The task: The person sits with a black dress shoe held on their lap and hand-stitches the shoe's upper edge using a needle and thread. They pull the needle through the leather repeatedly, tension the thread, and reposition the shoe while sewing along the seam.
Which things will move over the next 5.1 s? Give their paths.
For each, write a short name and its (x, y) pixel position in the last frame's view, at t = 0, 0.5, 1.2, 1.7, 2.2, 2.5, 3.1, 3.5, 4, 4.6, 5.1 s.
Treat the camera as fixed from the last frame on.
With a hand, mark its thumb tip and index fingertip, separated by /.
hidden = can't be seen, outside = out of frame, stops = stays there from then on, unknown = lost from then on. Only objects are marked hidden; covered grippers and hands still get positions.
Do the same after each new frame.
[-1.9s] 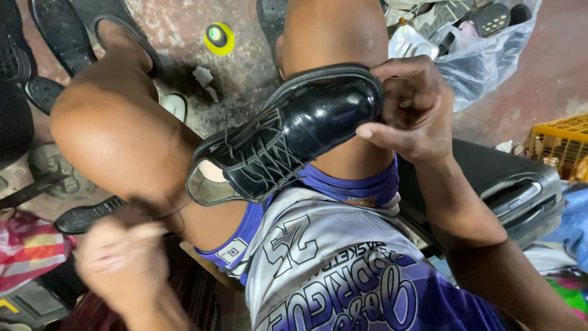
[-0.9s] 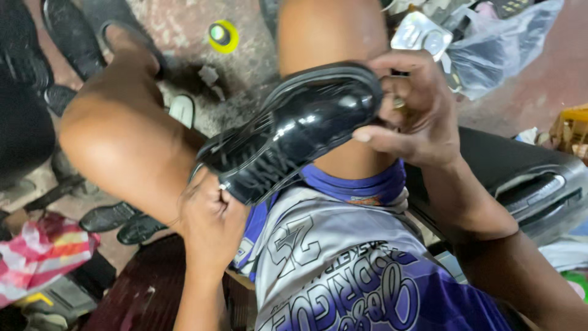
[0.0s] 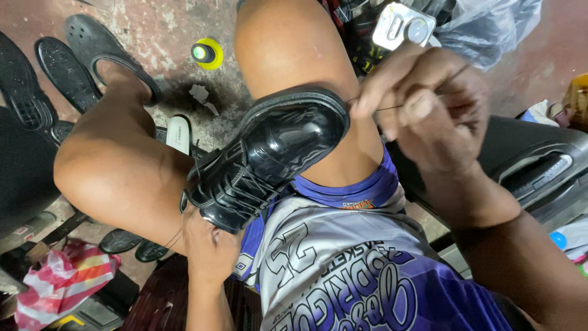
black leather dress shoe: (266, 156) (250, 167) (307, 139) (291, 143) (282, 162) (315, 145) (314, 144) (317, 140) (320, 141) (222, 177) (265, 163)
stitching awl with yellowish handle: (450, 81) (321, 115) (357, 69) (379, 88) (404, 66) (392, 118) (369, 122) (357, 116) (353, 121) (374, 106) (391, 95)
black sewing thread: (390, 108) (164, 244) (174, 203) (183, 204) (164, 210) stops
left hand: (240, 208)/(241, 193) (228, 219)/(221, 227) (352, 150)/(298, 98) (322, 195)/(295, 162) (204, 212)/(102, 213) (363, 159)/(304, 93) (350, 162)/(303, 100) (348, 158)/(305, 96) (344, 160)/(305, 102) (335, 159)/(293, 106) (260, 229)/(185, 187)
right hand: (409, 108)/(405, 116) (289, 114)/(316, 126) (340, 77)/(353, 109) (365, 38)/(373, 79) (426, 67)/(402, 69) (382, 122)/(364, 106) (401, 127)/(364, 115) (388, 115)/(356, 108) (384, 114)/(356, 114) (362, 120)/(342, 114) (381, 106)/(380, 98)

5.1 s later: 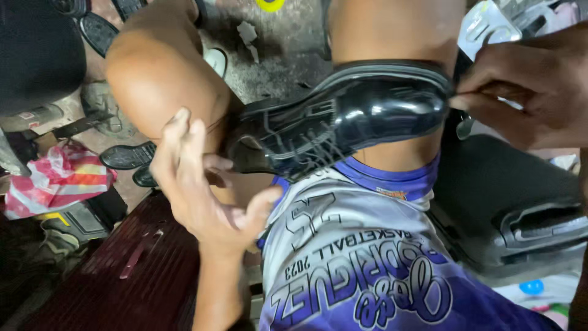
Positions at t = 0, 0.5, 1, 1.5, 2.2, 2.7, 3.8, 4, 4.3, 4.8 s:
black leather dress shoe: (338, 120) (338, 120) (338, 120) (338, 120) (338, 120) (321, 124) (321, 132) (325, 134) (324, 132) (320, 130)
stitching awl with yellowish handle: (478, 95) (513, 69) (515, 69) (515, 66) (498, 95) (458, 102) (434, 118) (444, 122) (450, 116) (532, 86)
black sewing thread: (217, 124) (217, 124) (189, 185) (175, 175) (176, 177) (198, 164) (208, 160) (209, 158) (216, 156) (487, 103)
left hand: (303, 187)/(245, 119) (169, 194)/(156, 187) (238, 191)/(233, 190) (233, 191)/(205, 175) (241, 170)/(252, 169) (310, 149)/(320, 124) (308, 151)/(316, 125) (304, 157)/(311, 134) (301, 154)/(308, 136) (290, 156)/(298, 142)
right hand: (461, 104)/(464, 95) (487, 67)/(488, 69) (477, 79)/(477, 80) (477, 81)/(477, 78) (479, 109)/(479, 101) (458, 114)/(458, 99) (434, 128)/(456, 112) (461, 118)/(464, 109) (443, 128)/(457, 104) (470, 119)/(554, 83)

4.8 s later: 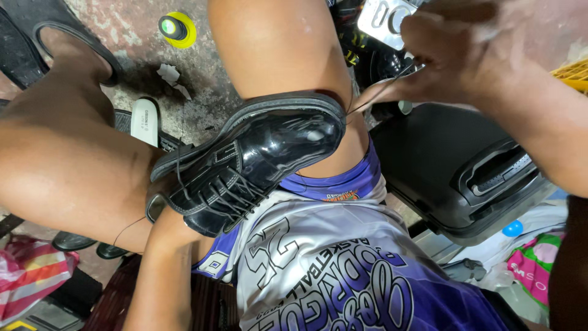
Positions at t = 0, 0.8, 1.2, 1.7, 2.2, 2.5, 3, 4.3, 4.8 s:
black leather dress shoe: (248, 158) (255, 154) (255, 154) (239, 167) (234, 170) (237, 170) (250, 163) (246, 161) (241, 162)
stitching awl with yellowish handle: (413, 66) (436, 95) (394, 112) (397, 138) (417, 124) (429, 116) (449, 102) hidden (361, 113)
black sewing thread: (372, 97) (388, 119) (167, 229) (140, 232) (381, 158) (380, 160) (142, 251) (161, 212) (134, 235)
left hand: (228, 192)/(234, 175) (381, 136)/(386, 115) (346, 120)/(345, 84) (381, 164)/(408, 79) (392, 165)/(396, 76) (399, 159)/(395, 74) (177, 236)/(122, 218) (69, 269)/(58, 276) (196, 205)/(194, 202)
right hand: (373, 111)/(431, 59) (405, 129)/(470, 85) (368, 140)/(368, 118) (367, 153)/(379, 146) outside (417, 124)/(406, 113) (439, 119)/(428, 73) (332, 142)/(346, 89) (327, 146)/(340, 91)

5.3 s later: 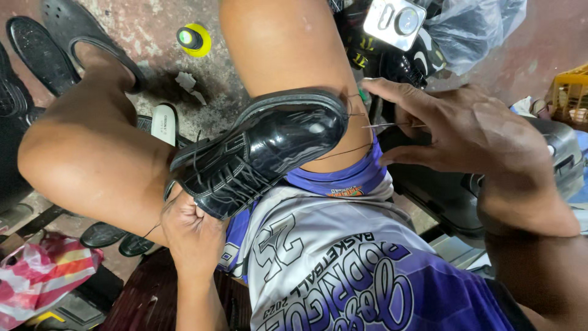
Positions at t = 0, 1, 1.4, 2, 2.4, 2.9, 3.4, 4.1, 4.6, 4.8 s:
black leather dress shoe: (259, 152) (243, 159) (256, 156) (217, 165) (254, 163) (308, 150) (312, 151) (313, 154) (215, 182) (219, 179)
stitching awl with yellowish handle: (409, 125) (336, 112) (360, 61) (324, 84) (357, 93) (447, 95) (404, 114) (356, 134) (357, 127) (348, 132)
black sewing thread: (354, 147) (159, 227) (144, 227) (149, 215) (152, 212) (128, 197) stops
left hand: (220, 191)/(220, 193) (221, 206)/(202, 224) (256, 197)/(229, 176) (347, 152)/(301, 105) (114, 257)/(127, 244) (341, 185)/(300, 124) (355, 165)/(329, 108) (354, 169)/(333, 102) (340, 173)/(327, 105) (342, 174)/(331, 107)
right hand: (382, 165)/(369, 75) (306, 105)/(333, 120) (337, 79)/(350, 103) (294, 91)/(327, 95) (324, 88)/(342, 112) (458, 51)/(440, 70) (449, 114)/(438, 104) (390, 146)/(361, 127) (375, 129)/(353, 124) (388, 128)/(356, 121)

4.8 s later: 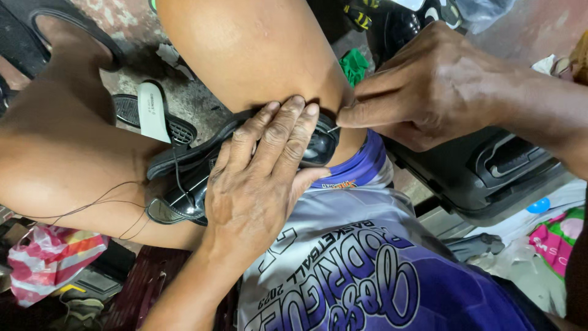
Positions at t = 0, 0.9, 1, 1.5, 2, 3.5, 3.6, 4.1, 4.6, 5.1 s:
black leather dress shoe: (202, 175) (207, 175) (287, 133) (287, 133) (287, 133) (254, 153) (254, 153) (255, 154) (258, 149) (254, 155)
stitching awl with yellowish handle: (336, 128) (378, 100) (382, 96) (406, 80) (441, 67) (343, 118) (341, 121) (341, 126) (353, 111) (424, 56)
black sewing thread: (112, 198) (112, 198) (112, 198) (112, 198) (148, 223) (143, 232) (145, 232) (146, 231) (148, 225) (375, 93)
left hand: (328, 179)/(312, 107) (317, 183)/(288, 113) (260, 199)/(182, 146) (138, 246)/(123, 250) (196, 234)/(187, 236) (239, 185)/(245, 153) (236, 187)/(242, 154) (233, 189)/(241, 160) (232, 190)/(243, 164) (225, 200)/(237, 177)
right hand: (381, 121)/(344, 116) (349, 131)/(325, 117) (356, 128)/(354, 119) (377, 93)/(376, 85) (426, 81)/(430, 77) (354, 125)/(360, 113) (349, 129)/(358, 116) (341, 129)/(346, 118) (363, 126)/(378, 96) (400, 97)/(466, 48)

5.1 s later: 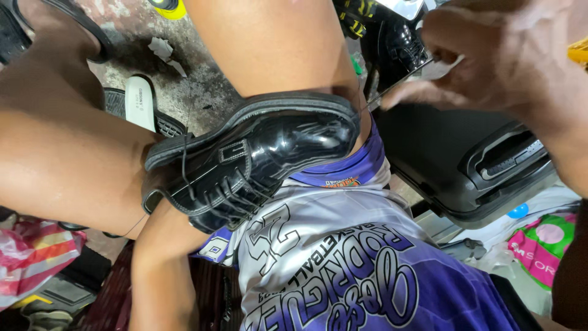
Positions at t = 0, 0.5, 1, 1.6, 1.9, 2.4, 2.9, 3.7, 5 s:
black leather dress shoe: (253, 154) (265, 145) (265, 145) (241, 162) (238, 158) (237, 158) (257, 147) (249, 150) (254, 145)
stitching awl with yellowish handle: (427, 63) (448, 87) (403, 108) (408, 109) (411, 108) (417, 105) (424, 102) (380, 103) (382, 110)
black sewing thread: (377, 97) (376, 105) (168, 231) (373, 158) (374, 147) (376, 149) (180, 224) (132, 232) hidden
left hand: (221, 201)/(233, 177) (342, 186)/(329, 164) (355, 122)/(356, 64) (393, 163)/(393, 60) (392, 160)/(385, 60) (395, 159)/(391, 56) (188, 234)/(126, 220) (192, 216)/(171, 217) (203, 193)/(199, 202)
right hand: (402, 101)/(467, 56) (412, 134)/(483, 89) (388, 136)/(380, 112) (374, 126)/(374, 112) unknown

